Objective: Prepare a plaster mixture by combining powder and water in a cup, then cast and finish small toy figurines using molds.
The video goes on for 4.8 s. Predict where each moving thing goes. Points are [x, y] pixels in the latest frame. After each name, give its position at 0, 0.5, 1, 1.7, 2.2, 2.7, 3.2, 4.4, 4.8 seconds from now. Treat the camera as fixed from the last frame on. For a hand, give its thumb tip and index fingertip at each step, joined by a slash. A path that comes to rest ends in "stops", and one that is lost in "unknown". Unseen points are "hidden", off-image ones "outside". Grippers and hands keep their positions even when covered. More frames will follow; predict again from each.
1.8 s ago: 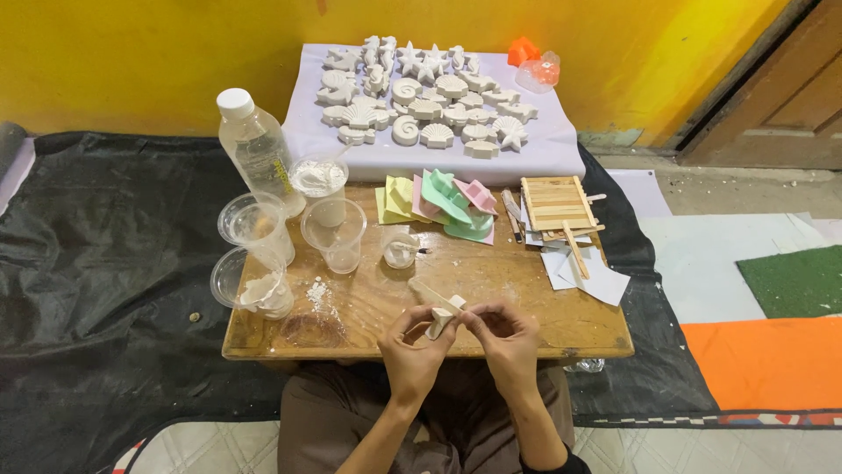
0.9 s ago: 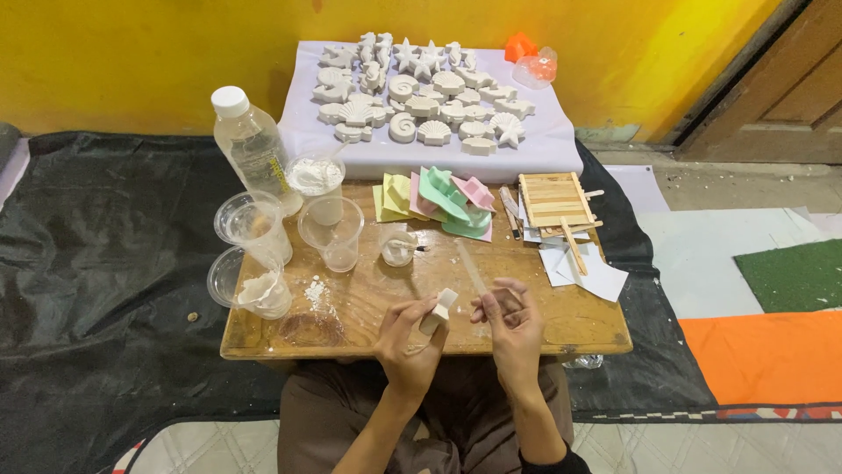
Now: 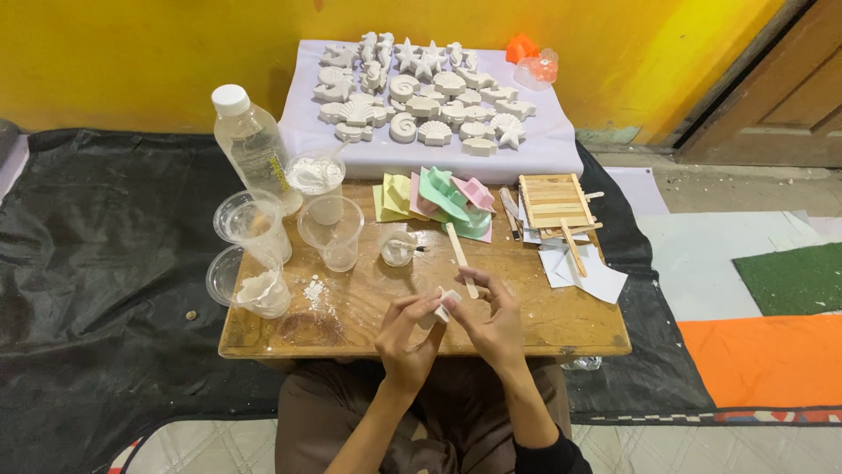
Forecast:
white plaster starfish: [443, 305] [442, 304] [439, 312] [444, 328] [445, 334] [445, 333] [448, 330] [440, 306] [441, 308]
flat wooden craft stick: [462, 259] [479, 257] [500, 254] [435, 315] [432, 302] [444, 292] [459, 280] [446, 288] [446, 296]
left hand: [448, 311]/[439, 300] [446, 312]/[437, 304] [448, 320]/[438, 296] [448, 327]/[443, 308] [453, 333]/[450, 312] [451, 335]/[451, 315] [458, 334]/[456, 308] [454, 315]/[440, 293] [447, 314]/[438, 299]
right hand: [446, 300]/[457, 271] [465, 292]/[475, 266] [497, 285]/[501, 271] [460, 315]/[464, 301] [462, 309]/[472, 299] [472, 306]/[484, 294] [482, 297]/[492, 288] [462, 308]/[467, 302] [459, 310]/[464, 307]

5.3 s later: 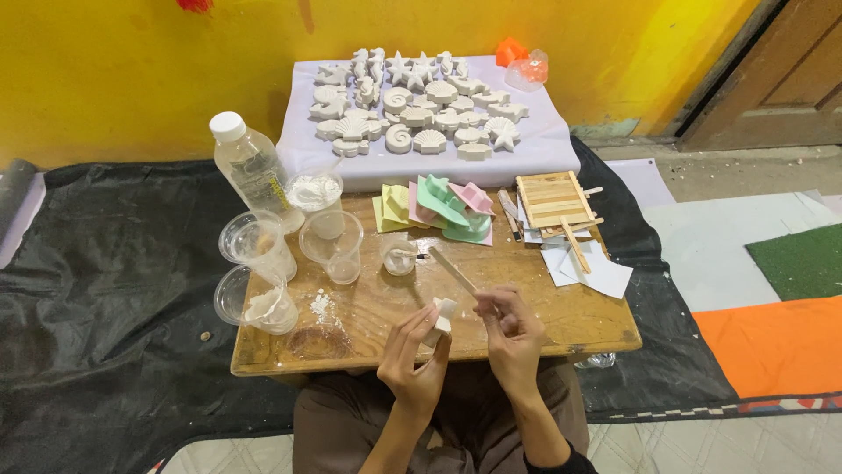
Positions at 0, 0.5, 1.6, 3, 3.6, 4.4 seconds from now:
white plaster starfish: [439, 320] [440, 319] [459, 336] [473, 343] [468, 335] [454, 320]
flat wooden craft stick: [457, 274] [462, 267] [447, 320] [460, 319] [515, 272] [497, 289]
left hand: [444, 323]/[438, 314] [447, 327]/[434, 315] [456, 330]/[460, 326] [472, 333]/[484, 336] [466, 328]/[482, 318] [464, 328]/[450, 304]
right hand: [480, 301]/[474, 295] [460, 310]/[468, 285] [478, 330]/[479, 326] [493, 337]/[496, 333] [523, 310]/[520, 305] [499, 324]/[508, 301]

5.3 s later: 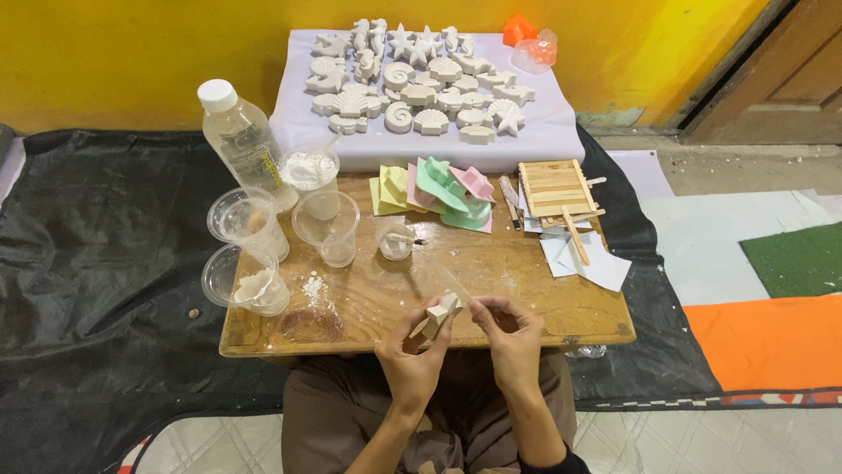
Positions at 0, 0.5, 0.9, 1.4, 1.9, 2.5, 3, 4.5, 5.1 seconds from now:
white plaster starfish: [441, 312] [440, 313] [440, 315] [430, 307] [441, 308] [449, 330] [448, 332] [437, 309] [436, 308]
flat wooden craft stick: [457, 287] [463, 285] [464, 257] [472, 250] [495, 248] [443, 308] [441, 301] [484, 262] [436, 285]
left hand: [451, 320]/[437, 299] [451, 322]/[436, 301] [443, 320]/[437, 306] [433, 313]/[425, 299] [444, 310]/[435, 293] [449, 329]/[447, 307] [452, 334]/[450, 310] [442, 318]/[430, 286] [447, 313]/[434, 299]
right hand: [470, 306]/[470, 304] [474, 306]/[476, 306] [460, 303]/[466, 287] [476, 292]/[475, 283] [494, 286]/[494, 276] [470, 316]/[470, 311] [464, 311]/[470, 308] [493, 289]/[494, 275] [453, 317]/[454, 311]

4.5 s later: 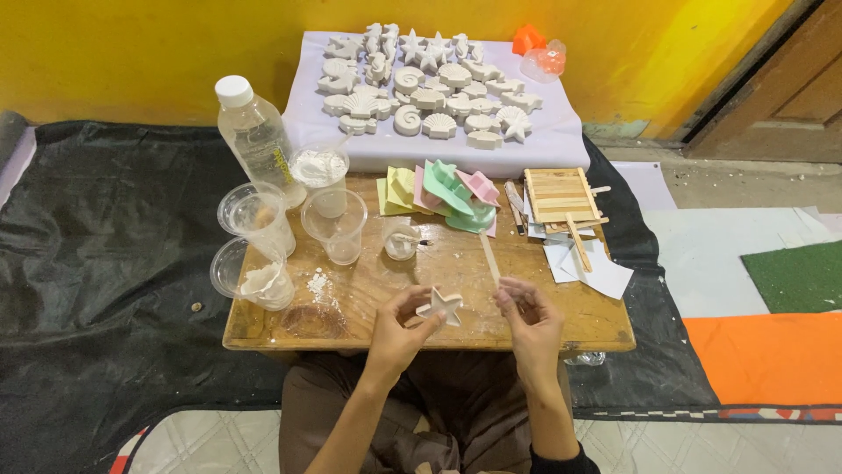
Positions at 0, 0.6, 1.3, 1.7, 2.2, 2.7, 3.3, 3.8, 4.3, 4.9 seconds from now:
white plaster starfish: [442, 308] [443, 307] [444, 307] [442, 304] [442, 306] [431, 300] [462, 294] [455, 295] [458, 303] [463, 300]
flat wooden craft stick: [491, 263] [443, 285] [444, 285] [485, 267] [473, 264] [480, 281] [477, 274] stops
left hand: [448, 318]/[436, 285] [454, 312]/[441, 298] [448, 311]/[441, 301] [445, 313]/[441, 308] [442, 316]/[439, 314] [438, 311]/[440, 314] [435, 318]/[428, 277] [457, 311]/[440, 287] [447, 293]/[443, 282] [439, 275]/[447, 276]
right hand: [499, 291]/[500, 277] [459, 316]/[460, 311] [464, 316]/[465, 311] [487, 300]/[485, 291] [462, 310]/[471, 288] [491, 288]/[485, 283] [474, 295]/[476, 285] [466, 303]/[471, 283] [474, 303]/[467, 292] [477, 300]/[471, 288]

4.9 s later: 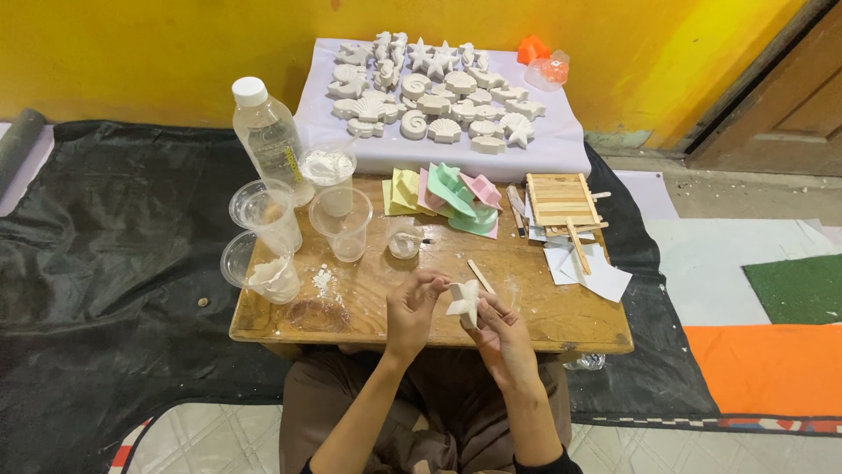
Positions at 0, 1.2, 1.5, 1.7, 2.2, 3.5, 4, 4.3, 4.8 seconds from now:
white plaster starfish: [464, 303] [451, 300] [454, 308] [469, 294] [423, 127] [348, 95] [354, 92] [363, 101] [408, 127]
left hand: [441, 277]/[449, 278] [442, 304]/[442, 290] [445, 309]/[444, 295] [434, 305]/[430, 289] [407, 303]/[407, 310] [407, 308]/[405, 319] stops
right hand: [479, 303]/[473, 292] [459, 311]/[464, 288] [461, 312]/[458, 300] [476, 299]/[475, 288] [418, 124]/[417, 125] [343, 86]/[352, 105] [347, 82]/[359, 92] [358, 92]/[378, 75] [408, 114]/[409, 119]

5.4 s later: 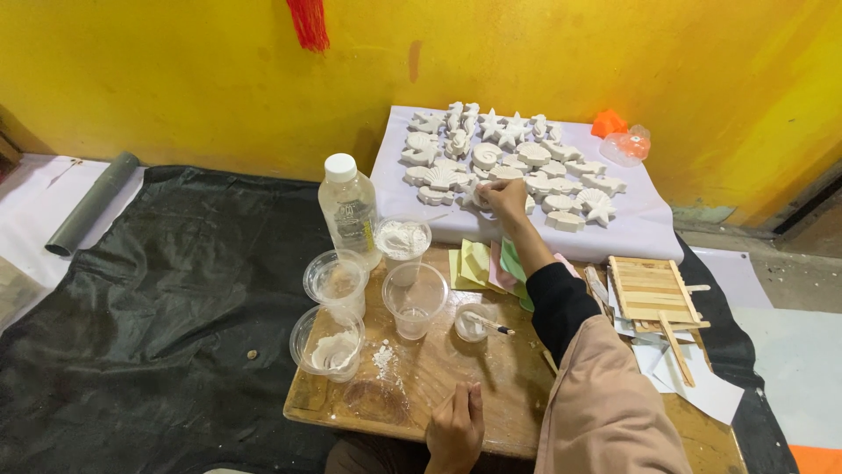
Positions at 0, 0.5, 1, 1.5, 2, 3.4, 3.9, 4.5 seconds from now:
flat wooden craft stick: [550, 361] [550, 361] [550, 361] [550, 361] [550, 361] [553, 362] [517, 379] [517, 354]
left hand: [479, 387]/[474, 397] [478, 388]/[473, 401] [478, 390]/[474, 400] [480, 389]/[476, 397] [497, 395]/[477, 403] [438, 354]/[442, 346] [428, 361]/[430, 358] [427, 358]/[429, 355]
right hand: [476, 184]/[480, 192] [468, 186]/[471, 189] [468, 185]/[470, 185] [490, 171]/[490, 169] [618, 311]/[571, 308] [558, 384]/[567, 384] [525, 396]/[526, 396] [524, 371]/[525, 371]

